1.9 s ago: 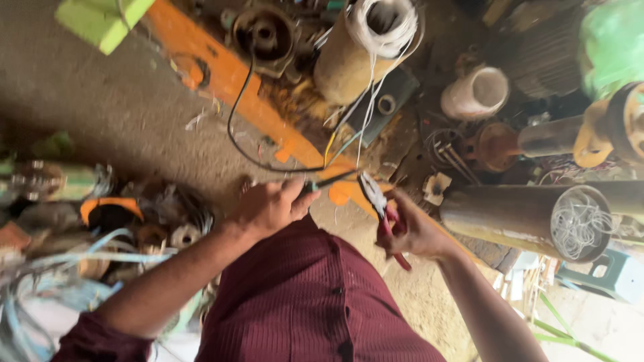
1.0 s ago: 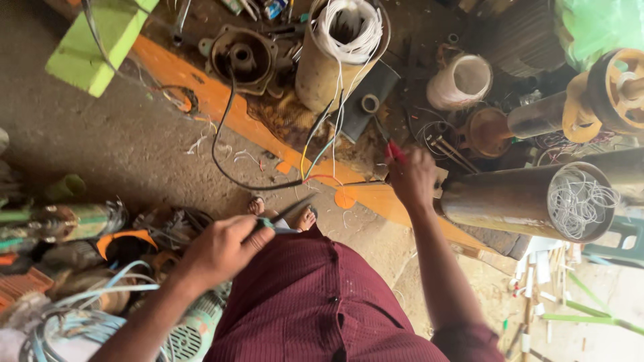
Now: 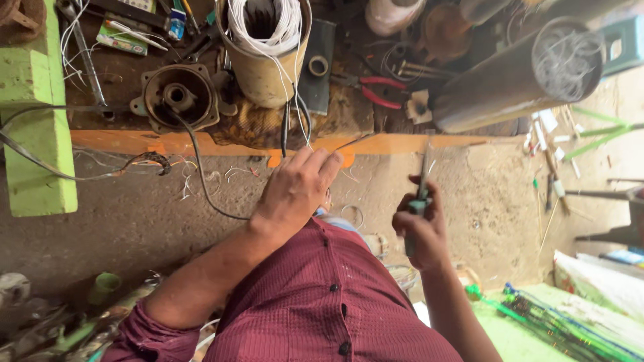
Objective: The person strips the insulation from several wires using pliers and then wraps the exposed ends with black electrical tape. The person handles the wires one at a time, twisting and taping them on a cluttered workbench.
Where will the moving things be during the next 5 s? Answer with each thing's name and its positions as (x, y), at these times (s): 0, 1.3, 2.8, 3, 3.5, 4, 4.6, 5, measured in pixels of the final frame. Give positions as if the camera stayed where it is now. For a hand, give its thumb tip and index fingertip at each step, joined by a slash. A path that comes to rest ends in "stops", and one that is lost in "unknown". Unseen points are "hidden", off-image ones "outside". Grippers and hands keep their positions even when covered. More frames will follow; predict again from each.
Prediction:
green-handled scissors: (420, 199) (367, 160) hidden hidden hidden (361, 97) stops
roll of black electrical tape: (318, 66) (318, 66) (318, 66) (318, 66) (324, 73) (344, 159) (338, 165) (341, 182)
black cable with coloured wire ends: (300, 171) (292, 171) (294, 160) (287, 182) (287, 183) (286, 180) (272, 179) (281, 176)
left hand: (325, 183)/(339, 159) (328, 165)/(320, 158) (287, 158)/(285, 149) (299, 178)/(284, 177) (300, 189)/(305, 178) (331, 185)/(321, 167) (313, 174)/(302, 174) (315, 180)/(306, 176)
right hand: (399, 214)/(409, 178) (349, 165)/(355, 155) (372, 129)/(349, 124) (365, 117)/(356, 121) (309, 78)/(307, 65) (353, 177)/(347, 174) (334, 188)/(330, 177) (340, 203)/(340, 192)

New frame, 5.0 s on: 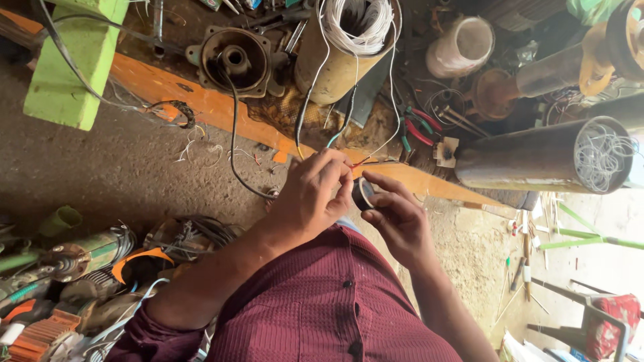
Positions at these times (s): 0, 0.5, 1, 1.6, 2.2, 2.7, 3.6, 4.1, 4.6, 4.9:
roll of black electrical tape: (363, 194) (364, 194) (350, 170) (357, 184) (351, 144) (350, 161) (338, 132) (304, 131) (290, 129) (288, 132)
black cable with coloured wire ends: (324, 166) (319, 164) (314, 165) (313, 165) (307, 155) (300, 150) (319, 141) (281, 150) (265, 158) (278, 159)
left hand: (352, 181)/(346, 174) (352, 185)/(345, 177) (340, 172)/(338, 140) (341, 176)/(340, 164) (339, 166)/(333, 160) (325, 157)/(321, 145) (333, 137)/(325, 142) (310, 150)/(303, 138) (300, 144)/(298, 135) (306, 132)/(294, 134)
right hand: (363, 212)/(366, 201) (363, 210)/(369, 206) (354, 183)/(353, 188) (370, 205)/(362, 193) (383, 164)/(387, 138) (369, 157)/(381, 149) (370, 150)/(370, 137) (358, 145)/(361, 127) (355, 154)/(367, 109) (361, 172)/(348, 145)

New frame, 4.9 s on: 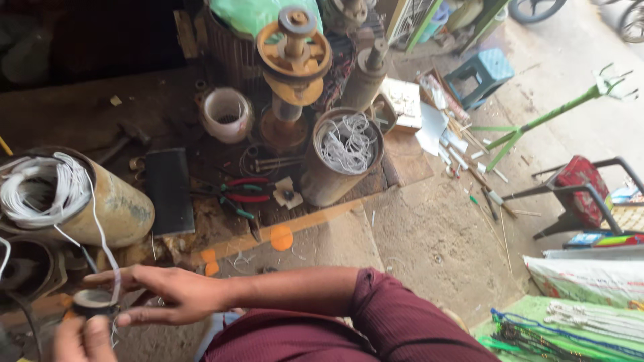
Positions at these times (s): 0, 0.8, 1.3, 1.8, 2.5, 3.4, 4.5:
red-handled pliers: (240, 189) (240, 189) (240, 189) (253, 206) (234, 205) stops
roll of black electrical tape: (95, 304) (153, 300) (169, 213) stops
black cable with coloured wire ends: (64, 356) (94, 334) (71, 347) (91, 352) stops
left hand: (94, 301)/(93, 306) (127, 298)/(125, 299) (126, 304)/(111, 309) outside outside outside (125, 340)/(133, 334)
right hand: (126, 323)/(111, 301) (132, 322)/(129, 307) (137, 231)/(132, 193) (217, 191)/(218, 166) (185, 225)/(175, 199) (206, 189)/(208, 189) (132, 330)/(119, 325)

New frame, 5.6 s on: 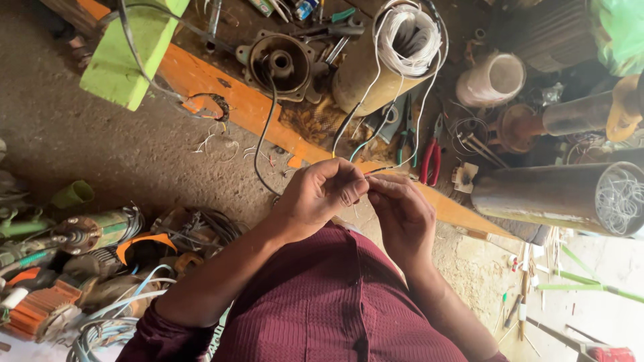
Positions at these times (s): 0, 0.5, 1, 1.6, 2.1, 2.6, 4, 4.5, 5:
strip of black tape: (366, 178) (362, 184) (379, 185) (382, 201) (387, 194) (425, 197) (391, 196) (391, 197) (392, 206)
left hand: (363, 188)/(363, 189) (361, 193)/(357, 189) (353, 202)/(351, 203) (379, 217)/(381, 203) (369, 228)/(369, 224) (381, 181)/(378, 157) (376, 173)/(372, 166) (375, 176)/(377, 162) (373, 177)/(376, 167)
right hand: (371, 194)/(372, 183) (369, 193)/(371, 184) (418, 184)/(424, 173) (391, 204)/(391, 202) (439, 188)/(436, 185) (441, 183)/(450, 167) (382, 168)/(377, 167) (386, 175)/(380, 172) (386, 185)/(389, 183)

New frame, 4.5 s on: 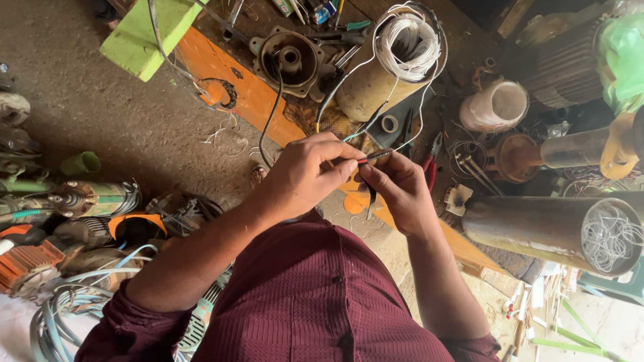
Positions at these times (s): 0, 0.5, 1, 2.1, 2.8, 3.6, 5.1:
strip of black tape: (371, 195) (366, 198) (368, 119) (373, 164) (360, 142) (365, 141) (371, 130)
left hand: (353, 165)/(359, 154) (352, 168)/(356, 158) (361, 180)/(366, 163) (363, 177)/(365, 173) (359, 174)/(357, 167) (365, 170)/(359, 159) (363, 171)/(363, 147)
right hand: (368, 171)/(365, 170) (363, 177)/(366, 174) (373, 136)/(376, 133) (382, 169)/(383, 163) (391, 158)/(388, 140) (379, 144)/(377, 130) (372, 134)/(374, 126)

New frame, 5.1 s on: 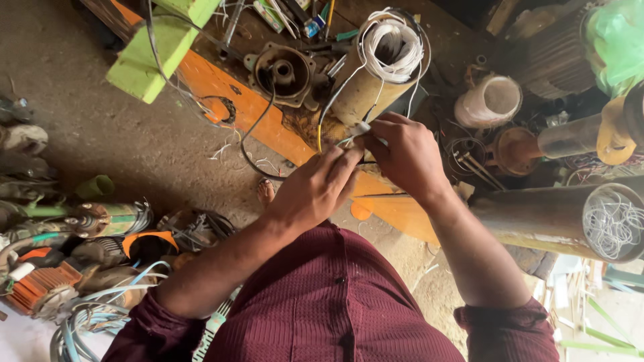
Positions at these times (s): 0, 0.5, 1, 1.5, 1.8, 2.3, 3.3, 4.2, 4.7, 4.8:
strip of black tape: (360, 132) (364, 189) (364, 129) (366, 171) (364, 139) (365, 183) (367, 179) (370, 187) (374, 139) (364, 175)
left hand: (355, 172)/(353, 149) (355, 163)/(353, 158) (362, 175)/(356, 155) (359, 178)/(355, 170) (354, 168)/(353, 158) (363, 175)/(358, 165) (363, 168)/(362, 161) (363, 171)/(362, 162) (363, 172)/(360, 161) (361, 174)/(356, 163)
right hand: (362, 136)/(363, 128) (369, 172)/(361, 172) (371, 132)/(367, 124) (379, 169)/(370, 166) (377, 146)/(373, 137) (384, 164)/(379, 153) (369, 177)/(370, 177) (379, 166)/(376, 173) (383, 137)/(380, 126) (385, 160)/(380, 145)

